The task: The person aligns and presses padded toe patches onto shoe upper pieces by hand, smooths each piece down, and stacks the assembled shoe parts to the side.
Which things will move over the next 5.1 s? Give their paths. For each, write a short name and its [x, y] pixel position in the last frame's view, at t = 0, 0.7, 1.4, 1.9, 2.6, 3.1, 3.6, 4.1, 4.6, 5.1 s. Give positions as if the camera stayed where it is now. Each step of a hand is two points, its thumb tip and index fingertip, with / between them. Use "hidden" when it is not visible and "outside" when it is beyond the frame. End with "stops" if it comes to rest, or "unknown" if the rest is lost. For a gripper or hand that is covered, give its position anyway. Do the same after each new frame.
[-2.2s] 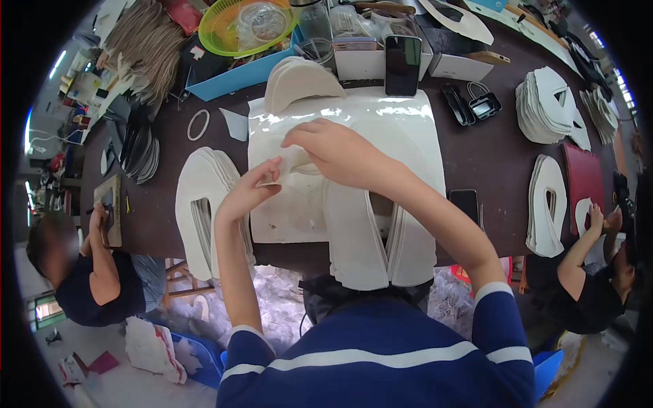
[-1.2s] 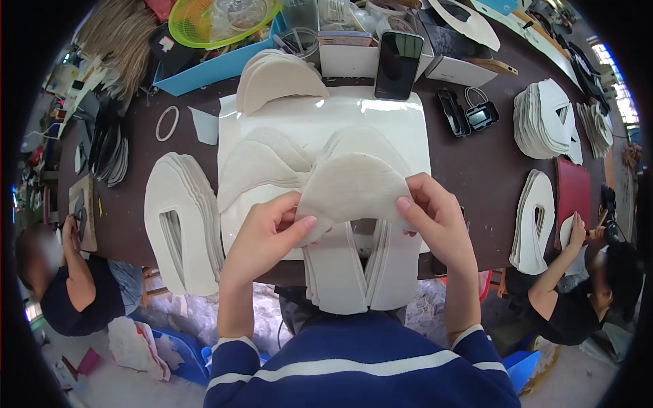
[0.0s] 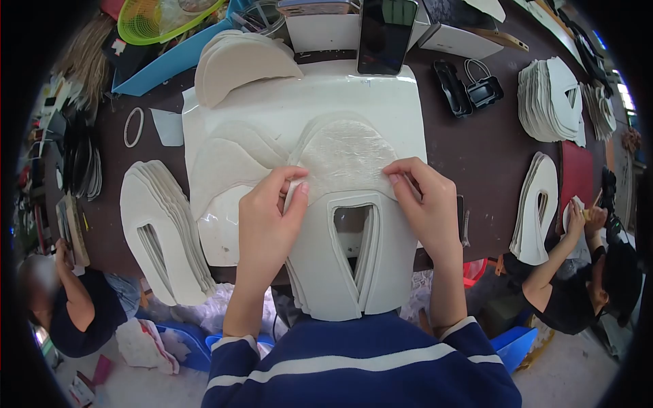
white crescent toe patch: [345, 158] [345, 170] [333, 165] [228, 146] [258, 239] [266, 253] [275, 270] [398, 298] [370, 228] [344, 160]
white crescent toe patch: hidden hidden hidden hidden hidden hidden [255, 245] [224, 158] [216, 169] [216, 169]
left hand: [304, 190]/[302, 177] [303, 202]/[300, 181] [305, 210]/[278, 166] [264, 219]/[268, 161] [257, 256]/[249, 207] [258, 266]/[253, 212] [259, 285]/[259, 225] [194, 166]/[193, 150] [341, 244]/[338, 234] [303, 197]/[299, 172]
right hand: [397, 175]/[392, 168] [381, 221]/[375, 215] [380, 198]/[384, 150] [435, 213]/[433, 50] [282, 223]/[245, 208] [298, 235]/[247, 239] [296, 249]/[281, 249] [441, 264]/[460, 279] [401, 230]/[392, 189] [397, 170]/[394, 151]

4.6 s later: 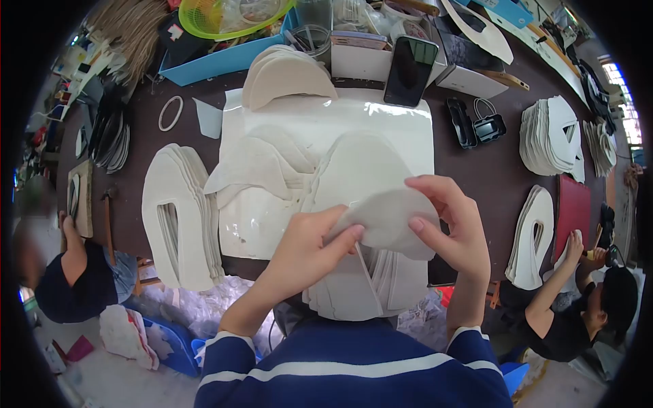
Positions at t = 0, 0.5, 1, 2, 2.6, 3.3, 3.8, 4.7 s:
white crescent toe patch: [388, 219] [368, 168] [363, 165] [366, 167] [366, 167] [366, 167] [326, 215] [176, 168]
white U-shaped shoe upper: [337, 194] [337, 194] [337, 194] [337, 194] [337, 194] [337, 194] [287, 291] [186, 217]
left hand: [361, 233]/[357, 228] [330, 195]/[329, 174] [326, 194]/[329, 181] [296, 208]/[293, 186] [355, 218]/[334, 166] [317, 201]/[304, 169] [260, 259]/[252, 206] [178, 166]/[160, 149]
right hand: [412, 224]/[408, 187] [410, 182]/[409, 166] [404, 176]/[395, 168] [437, 175]/[446, 151] [386, 169]/[393, 119] [396, 191]/[410, 165] [446, 216]/[433, 184] [434, 211]/[420, 196]

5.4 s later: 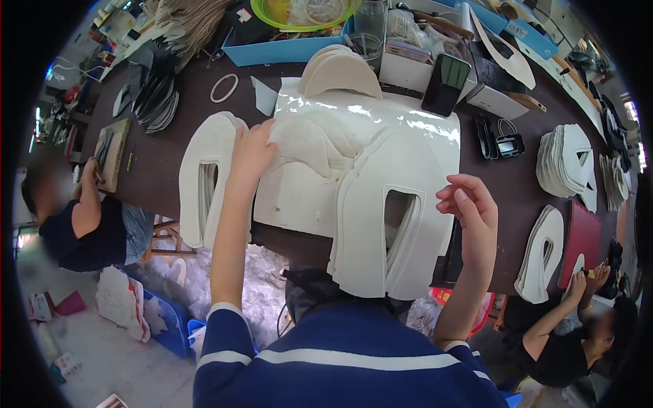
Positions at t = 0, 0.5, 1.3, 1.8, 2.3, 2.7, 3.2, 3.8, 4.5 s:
white crescent toe patch: [301, 141] [391, 192] [406, 161] stops
left hand: [272, 141]/[272, 121] [376, 184]/[380, 184] [371, 164]/[371, 151] [376, 161]/[378, 154] [375, 160]/[375, 155] [377, 162]/[376, 154] [352, 179]/[349, 164] [362, 207]/[360, 169] [364, 202]/[357, 169]
right hand: [459, 191]/[448, 178] [412, 217]/[407, 172] [443, 184]/[437, 177] [442, 183]/[434, 174] [441, 184]/[433, 176] [441, 183]/[435, 175] [457, 199]/[456, 191] [437, 177]/[443, 152] [444, 189]/[452, 161]

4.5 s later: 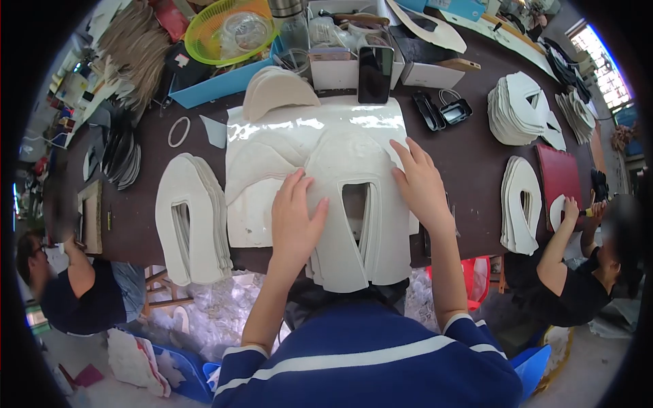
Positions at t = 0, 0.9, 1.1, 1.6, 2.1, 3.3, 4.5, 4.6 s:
white crescent toe patch: [355, 153] [355, 153] [355, 153] [351, 154] [191, 171] [181, 174] stops
white U-shaped shoe upper: [331, 196] [331, 196] [331, 196] [329, 204] [187, 236] [164, 211] stops
left hand: [321, 202]/[307, 174] [335, 186]/[309, 159] [333, 186]/[311, 162] [332, 179]/[315, 156] [152, 202]/[161, 192] [240, 169]/[231, 155] [242, 162]/[235, 146] [240, 162]/[234, 147]
right hand: [394, 169]/[395, 142] [374, 166]/[380, 139] [367, 148]/[361, 126] [372, 142]/[369, 126] [424, 151]/[415, 134] [431, 193]/[423, 179] [423, 199]/[415, 184] [420, 199]/[413, 184]

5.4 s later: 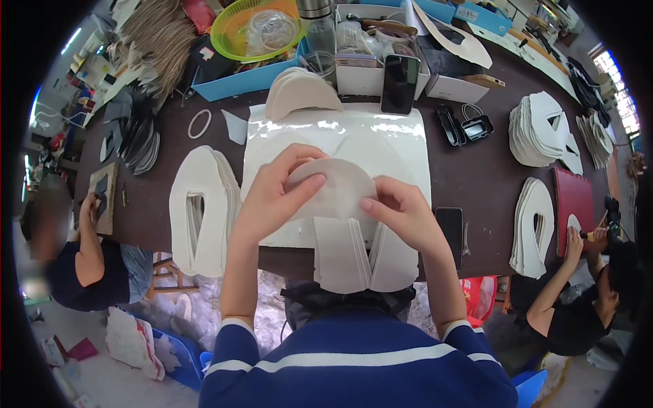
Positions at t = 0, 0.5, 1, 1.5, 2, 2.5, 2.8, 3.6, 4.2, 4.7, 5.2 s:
white crescent toe patch: [333, 188] [373, 161] [367, 155] [366, 155] [367, 161] [367, 161] [367, 161] [375, 157] [189, 164] [197, 165] [197, 165]
white U-shaped shoe upper: [337, 235] [337, 235] [337, 235] [337, 235] [337, 235] [337, 235] [337, 235] [344, 209] [167, 214] [178, 201] [178, 201]
left hand: [322, 178]/[322, 161] [344, 178]/[341, 179] [336, 169]/[333, 160] [336, 164]/[333, 163] [304, 175]/[299, 167] [322, 193]/[311, 166] [346, 176]/[332, 151] [353, 161]/[342, 137] [162, 161]/[165, 156] [240, 165]/[235, 144] [264, 166]/[259, 144]
right hand: [364, 202]/[362, 185] [407, 183]/[409, 171] [403, 175]/[397, 167] [401, 172]/[394, 165] [429, 180]/[434, 168] [421, 171]/[426, 150] [384, 178]/[384, 150] [423, 203]/[423, 184] [441, 200]/[437, 187] [440, 197]/[436, 186] [438, 200]/[433, 191]

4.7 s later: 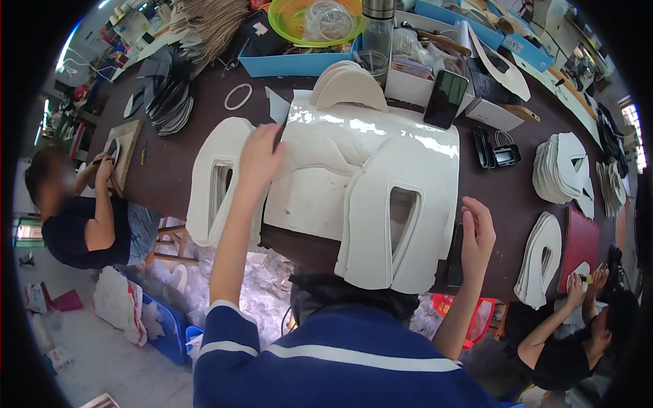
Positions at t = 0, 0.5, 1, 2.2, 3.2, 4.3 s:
white crescent toe patch: [313, 152] [313, 152] [313, 152] [326, 153] [398, 216] [410, 165]
white crescent toe patch: hidden hidden hidden hidden [315, 144] [330, 136]
left hand: [278, 144]/[277, 122] [301, 150]/[299, 128] [301, 151]/[300, 130] [315, 151]/[317, 138] [305, 128]/[307, 121] [382, 165]/[385, 154]
right hand: [469, 213]/[467, 202] [467, 215]/[463, 206] [465, 217]/[461, 207] [417, 193]/[413, 175] [427, 221]/[428, 210] [444, 182]/[441, 174]

